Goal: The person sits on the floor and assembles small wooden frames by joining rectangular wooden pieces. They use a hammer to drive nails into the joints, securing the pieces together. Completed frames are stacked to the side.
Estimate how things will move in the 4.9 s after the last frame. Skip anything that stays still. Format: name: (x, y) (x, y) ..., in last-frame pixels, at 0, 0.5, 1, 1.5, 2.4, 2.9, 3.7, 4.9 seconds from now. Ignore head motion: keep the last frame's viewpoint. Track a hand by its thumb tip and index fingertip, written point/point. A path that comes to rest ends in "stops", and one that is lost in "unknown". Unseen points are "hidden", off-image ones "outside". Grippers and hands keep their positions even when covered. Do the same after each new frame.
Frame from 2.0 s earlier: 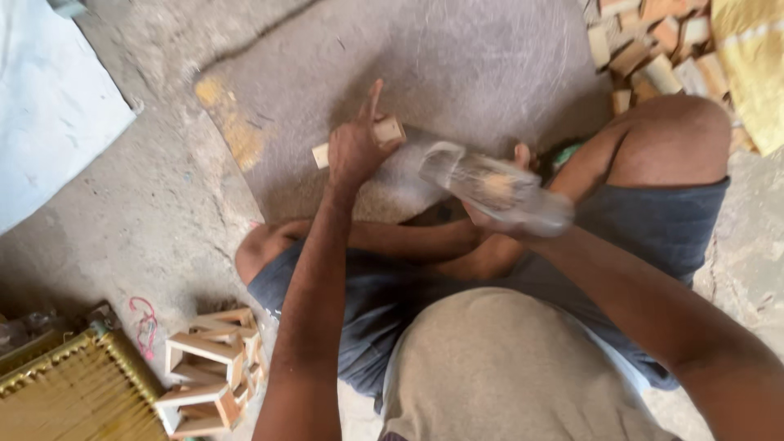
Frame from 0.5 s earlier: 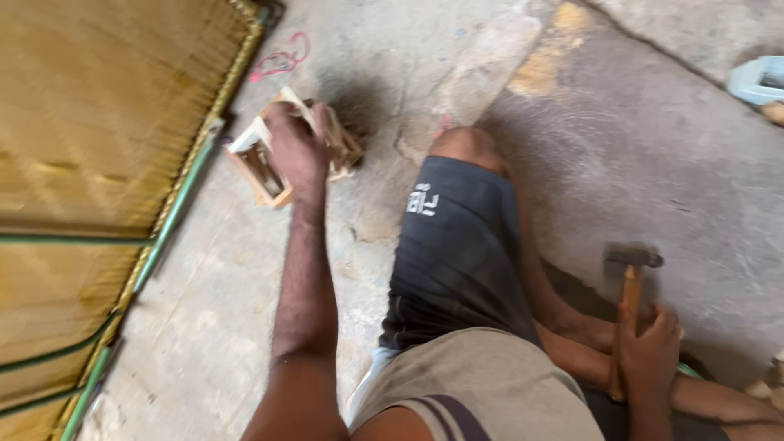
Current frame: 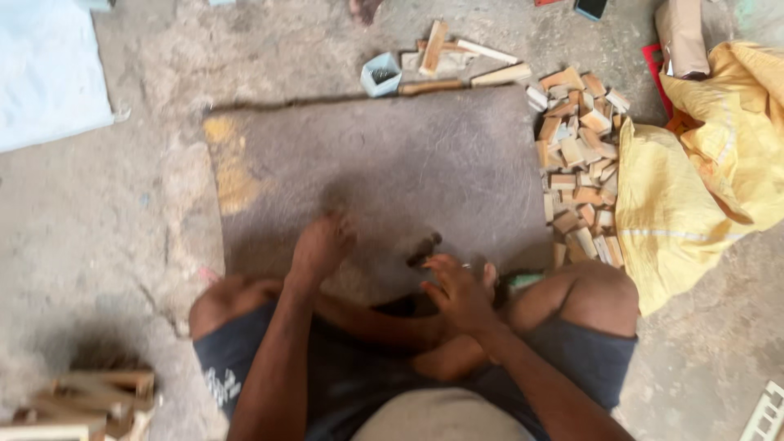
hammer with wooden handle: (443, 272) (456, 286) (456, 286) (456, 286) (456, 286) (456, 286) (456, 286) (438, 241)
long wooden strip: (434, 47) (427, 33) (408, 157) (368, 194) (317, 206) (322, 208) (369, 219) (357, 235)
short wooden block: hidden hidden hidden (609, 199) (436, 223) (413, 231) (383, 222) (383, 232)
left hand: (355, 232)/(348, 207) (349, 229)/(345, 218) (378, 221)/(371, 181) (364, 186)/(359, 172) (297, 175)/(314, 164) (312, 176)/(318, 162) (380, 233)/(377, 205) (383, 233)/(371, 206)
right hand: (425, 283)/(430, 263) (413, 65)/(441, 51) (441, 194)/(447, 182) (592, 206)/(598, 194) (452, 217)/(438, 206) (414, 230)/(408, 216) (379, 231)/(378, 209) (450, 277)/(455, 258)

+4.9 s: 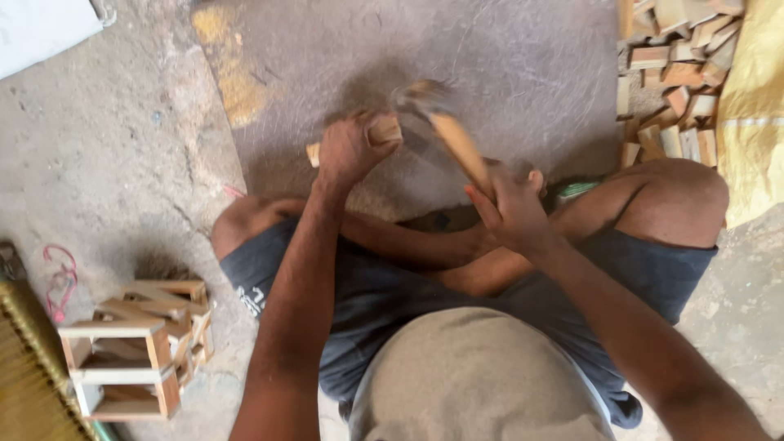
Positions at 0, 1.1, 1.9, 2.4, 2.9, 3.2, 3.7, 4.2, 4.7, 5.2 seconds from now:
hammer with wooden handle: (456, 141) (489, 179) (489, 179) (489, 179) (489, 179) (489, 179) (497, 158) (447, 128) (471, 204) (471, 204)
long wooden strip: (354, 141) (374, 134) (295, 96) (349, 127) (359, 131) (356, 125) (355, 126) (354, 131) (355, 135) (373, 129)
short wooden block: (397, 132) (338, 112) (332, 139) (306, 141) hidden hidden hidden hidden (310, 143) (332, 135)
short pale wooden block: hidden (633, 69) (484, 112) (398, 121) (403, 126) (401, 119) (400, 124) (397, 128) (394, 123) (415, 123)
left hand: (397, 134)/(382, 102) (331, 99)/(312, 89) (302, 69)/(297, 44) (391, 132)/(382, 98) (395, 136)/(393, 106) (394, 130)/(391, 102) (393, 132)/(386, 105) (392, 136)/(383, 87) (330, 154)/(322, 129) (349, 160)/(349, 118)
right hand: (470, 183)/(479, 160) (621, 72)/(631, 70) (501, 114)/(477, 93) (398, 138)/(395, 110) (396, 139)/(392, 112) (424, 182)/(428, 141) (470, 189)/(471, 171) (454, 169)/(467, 163) (479, 93)/(497, 79) outside

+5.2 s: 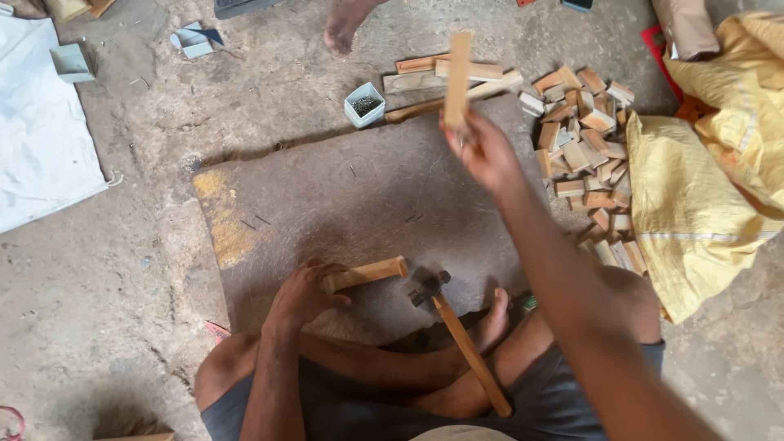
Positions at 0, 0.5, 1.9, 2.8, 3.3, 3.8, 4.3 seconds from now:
hammer with wooden handle: (463, 339) (463, 339) (457, 318) (475, 297) (493, 310) (498, 312) (482, 285)
long wooden strip: (457, 81) (468, 256) (369, 294) (368, 288) (366, 279) hidden hidden
left hand: (346, 305)/(342, 267) (359, 269)/(354, 248) (406, 277)/(391, 253) (403, 280)/(393, 258) (405, 278)/(389, 240) (341, 265)/(330, 244) (403, 270)/(391, 245)
right hand: (466, 120)/(456, 116) (482, 274)/(467, 285) (444, 316)/(449, 297) (465, 327)/(479, 291) (478, 335)/(477, 308) (487, 321)/(489, 325) (469, 300)/(473, 308)

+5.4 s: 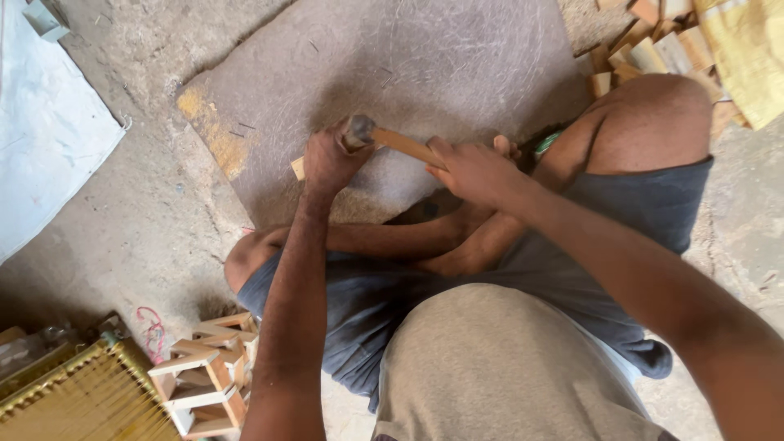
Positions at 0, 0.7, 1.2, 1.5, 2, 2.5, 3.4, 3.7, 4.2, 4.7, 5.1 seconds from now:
hammer with wooden handle: (410, 147) (470, 186) (482, 196) stops
long wooden strip: (333, 154) (339, 167) (356, 187) (298, 233) outside outside hidden hidden hidden hidden hidden
long wooden strip: hidden hidden (409, 163) (338, 200) (190, 397) (172, 417) hidden hidden hidden hidden hidden
long pale wooden strip: hidden hidden hidden hidden hidden hidden outside outside (355, 176) (331, 194) (333, 194)
left hand: (375, 147)/(360, 131) (382, 158)/(376, 129) (354, 175)/(338, 163) (306, 226)/(273, 216) (194, 426)/(184, 429) (208, 310)/(176, 311) (360, 146)/(353, 130) (362, 144)/(359, 132) (374, 148)/(385, 140) (327, 161)/(335, 166) (326, 162)/(334, 161)
right hand: (420, 169)/(433, 156) (466, 201)/(482, 190) (409, 211)/(412, 178) (400, 226)/(404, 183) (435, 201)/(432, 183) (443, 261)/(439, 241) outside outside (375, 106)/(373, 103) (419, 260)/(408, 244) (476, 310)/(454, 290)

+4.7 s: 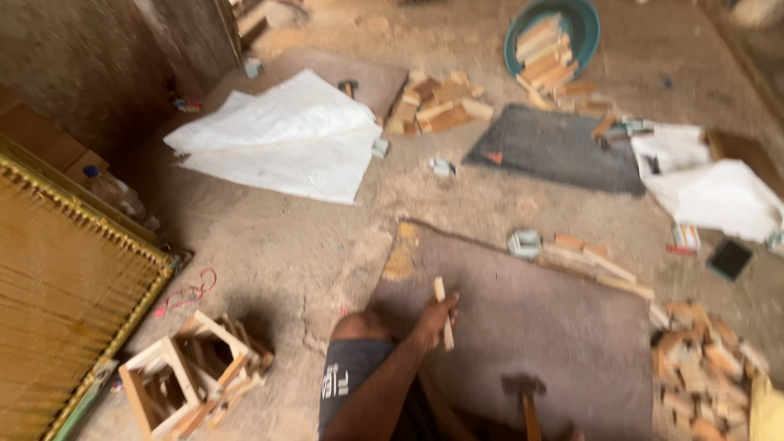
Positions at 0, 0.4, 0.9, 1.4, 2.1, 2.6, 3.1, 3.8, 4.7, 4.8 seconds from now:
hammer with wooden handle: (528, 410) (528, 410) (528, 410) (528, 410) (528, 410) (528, 410) (528, 410) (528, 410) (540, 400) (553, 358)
long pale wooden strip: (443, 312) (445, 313) (453, 292) (468, 283) (478, 281) (485, 281) (477, 275) (497, 300) (490, 306) (489, 302)
short wooden block: hidden hidden hidden hidden (695, 381) (731, 359) (519, 327) (513, 320) (507, 323) (504, 312)
left hand: (456, 294)/(453, 302) (457, 295)/(456, 299) (446, 265)/(466, 266) (461, 252)/(480, 260) (480, 255)/(487, 262) (484, 256)/(492, 262) (471, 246)/(496, 249) (510, 325)/(515, 304) (503, 325)/(508, 308) (501, 325)/(504, 307)
right hand: (486, 406)/(483, 389) outside outside outside/(479, 424) (695, 385)/(705, 369) (719, 362)/(732, 349) (516, 340)/(521, 313) (508, 329)/(514, 311) (539, 407)/(544, 412) (551, 395)/(562, 384)

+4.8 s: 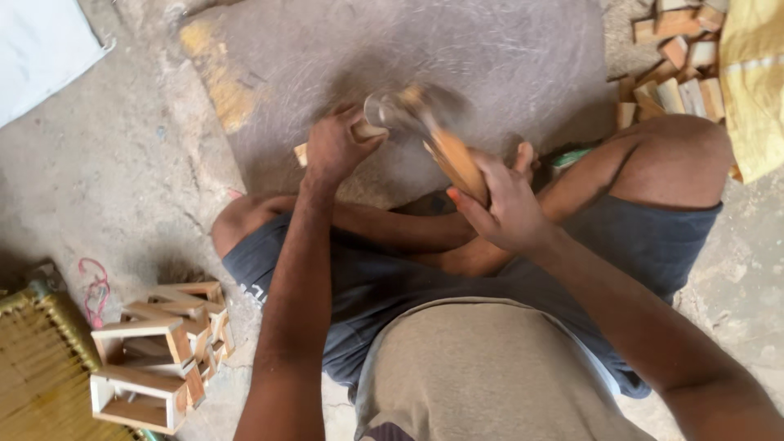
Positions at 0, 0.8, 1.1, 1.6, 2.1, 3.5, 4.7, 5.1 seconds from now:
hammer with wooden handle: (447, 147) (471, 178) (475, 207) (475, 207) (475, 207) (475, 207) (435, 158) (472, 184)
long pale wooden strip: (341, 141) (331, 128) (351, 149) (358, 153) (301, 122) (351, 140) (341, 143) (349, 136)
short wooden block: (371, 129) (305, 77) (313, 119) (323, 123) (325, 149) (311, 153) (307, 158) (306, 151)
short pale wooden block: hidden hidden (664, 68) (658, 53) (472, 114) (394, 131) hidden (391, 128)
left hand: (380, 143)/(370, 119) (295, 96)/(297, 96) (316, 134)/(302, 131) (334, 117)/(317, 101) (283, 102)/(294, 78) (388, 142)/(385, 112) (386, 153)/(375, 119) (378, 144)/(369, 114)
right hand: (457, 201)/(465, 177) (481, 189)/(488, 185) (638, 84)/(648, 73) (691, 50)/(664, 32) (489, 109)/(462, 106) (391, 142)/(385, 116) (442, 187)/(451, 163) (465, 197)/(474, 185)

